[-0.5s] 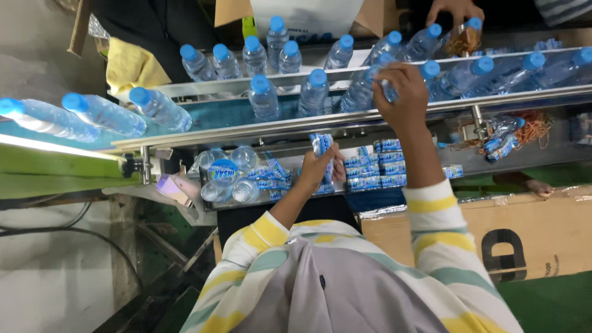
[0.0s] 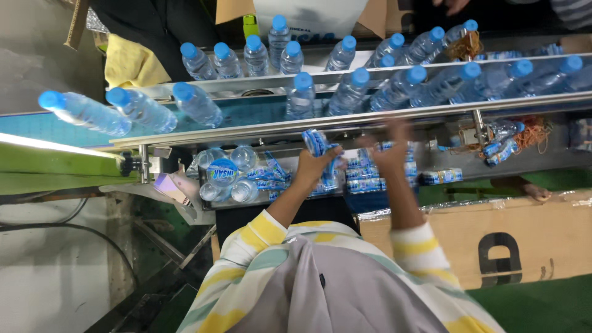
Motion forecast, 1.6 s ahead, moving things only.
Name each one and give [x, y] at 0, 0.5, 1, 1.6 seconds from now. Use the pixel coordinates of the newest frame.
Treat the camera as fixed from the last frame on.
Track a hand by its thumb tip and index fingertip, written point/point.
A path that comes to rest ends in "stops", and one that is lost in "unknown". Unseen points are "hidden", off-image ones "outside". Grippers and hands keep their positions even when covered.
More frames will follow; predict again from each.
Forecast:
bundle of blue and white plastic sleeves: [319, 149] [316, 153] [302, 146] [296, 154]
left hand: [339, 149]/[331, 154] [326, 155]/[337, 161] [323, 142]/[315, 151] [306, 145]/[314, 157]
right hand: [366, 134]/[390, 121] [336, 79]/[342, 76] [327, 148]/[331, 143] [310, 85]/[314, 73]

